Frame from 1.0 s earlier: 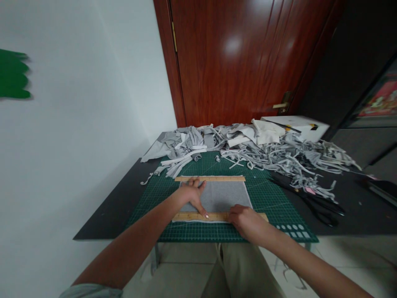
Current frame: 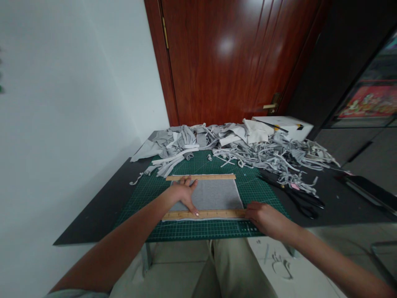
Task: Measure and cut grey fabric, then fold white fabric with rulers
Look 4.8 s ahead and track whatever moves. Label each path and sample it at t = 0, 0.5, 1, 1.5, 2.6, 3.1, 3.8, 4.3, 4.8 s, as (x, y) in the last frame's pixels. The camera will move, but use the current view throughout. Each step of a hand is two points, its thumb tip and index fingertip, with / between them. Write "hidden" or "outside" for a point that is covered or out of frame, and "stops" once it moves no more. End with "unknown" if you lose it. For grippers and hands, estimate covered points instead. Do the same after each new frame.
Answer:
left hand: (194, 219)/(197, 180) (196, 220)/(197, 181) (192, 217)/(198, 182) (190, 214)/(198, 182) (189, 211)/(198, 183) (194, 219)/(198, 182) (195, 221)/(198, 181) (194, 220)/(197, 181) (193, 219)/(194, 181)
right hand: (252, 216)/(248, 224) (237, 213)/(233, 219) (191, 219)/(185, 222) (180, 222)/(174, 226) (187, 222)/(182, 224) (201, 222)/(194, 220) (243, 219)/(237, 226) (259, 210)/(254, 213) (274, 192)/(272, 192)

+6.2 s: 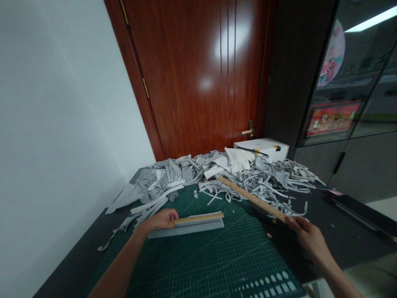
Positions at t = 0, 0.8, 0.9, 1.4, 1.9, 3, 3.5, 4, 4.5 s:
grey fabric piece: (187, 228) (187, 228) (187, 228) (187, 236) (205, 255) (204, 256) (207, 256) (212, 256) (210, 255)
narrow wooden ruler: (191, 219) (182, 202) (180, 203) stops
left hand: (174, 227)/(177, 223) (175, 208)/(177, 201) (180, 209)/(183, 203) (190, 245)/(200, 239) (215, 286)/(224, 278) (203, 261)/(219, 248) (222, 260)/(224, 253) (230, 278)/(240, 266) (234, 294)/(245, 265)
right hand: (289, 217)/(287, 222) (285, 218)/(286, 213) (287, 228)/(288, 221) (301, 237)/(298, 230) (259, 256)/(243, 246) outside/(215, 284) (237, 288)/(228, 269) (246, 287)/(235, 269) (310, 240)/(301, 230)

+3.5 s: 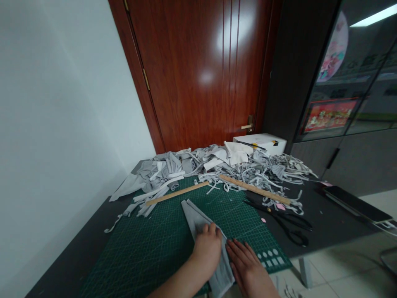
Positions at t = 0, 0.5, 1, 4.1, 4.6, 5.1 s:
grey fabric piece: (205, 238) (210, 238) (208, 237) (210, 239) (211, 238) (213, 238)
large black scissors: (278, 216) (278, 216) (278, 216) hidden hidden (245, 231)
left hand: (219, 240)/(221, 235) (226, 254)/(235, 245) (229, 268)/(240, 243) (235, 274)/(248, 257) (235, 260)/(245, 250) (232, 249)/(233, 250)
right hand: (232, 263)/(224, 248) (240, 262)/(230, 248) (299, 224)/(292, 216) unknown

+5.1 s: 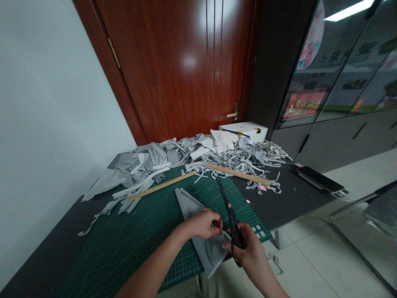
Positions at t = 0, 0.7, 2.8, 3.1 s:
grey fabric piece: (202, 226) (199, 229) (187, 202) (186, 203)
large black scissors: (231, 215) (223, 226) (197, 195) (202, 194)
left hand: (220, 233)/(221, 233) (208, 261)/(231, 279) unknown
right hand: (225, 243)/(232, 232) (217, 250)/(224, 244) (196, 211)/(204, 204) (198, 209)/(206, 204)

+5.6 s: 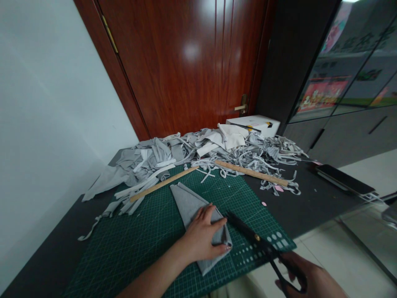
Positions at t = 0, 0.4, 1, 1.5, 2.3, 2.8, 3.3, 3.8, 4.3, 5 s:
large black scissors: hidden (255, 238) (251, 235) (250, 232) (248, 230) (247, 228) (241, 224) (241, 224) (240, 223) (238, 223)
left hand: (227, 252)/(226, 220) (228, 251)/(228, 223) (228, 252)/(229, 224) (229, 252)/(228, 222) (207, 214)/(214, 206) (210, 214)/(214, 197) (209, 211)/(207, 193) (211, 212)/(210, 193) (214, 211)/(212, 191) (215, 210)/(211, 190)

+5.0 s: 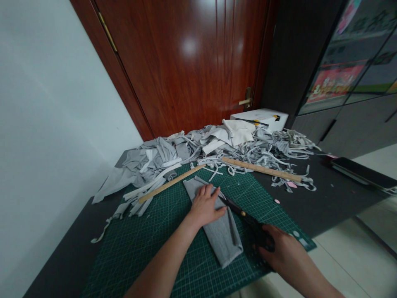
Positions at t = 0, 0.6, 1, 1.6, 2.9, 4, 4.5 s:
grey fabric piece: (213, 216) (213, 216) (213, 215) (219, 232) (221, 232) (220, 239) (217, 237)
large black scissors: (250, 221) (251, 221) (251, 221) (257, 226) (247, 219) (210, 187) (202, 174)
left hand: (225, 209)/(220, 188) (214, 197)/(212, 186) (214, 188)/(212, 185) (216, 206)/(215, 194) (216, 203)/(211, 186) (200, 207)/(199, 205) (202, 196)/(197, 204)
right hand: (264, 245)/(259, 232) (267, 246)/(260, 232) (266, 246)/(259, 231) (278, 253)/(267, 237) (267, 243)/(258, 229) (205, 193)/(210, 194) (204, 194)/(210, 185)

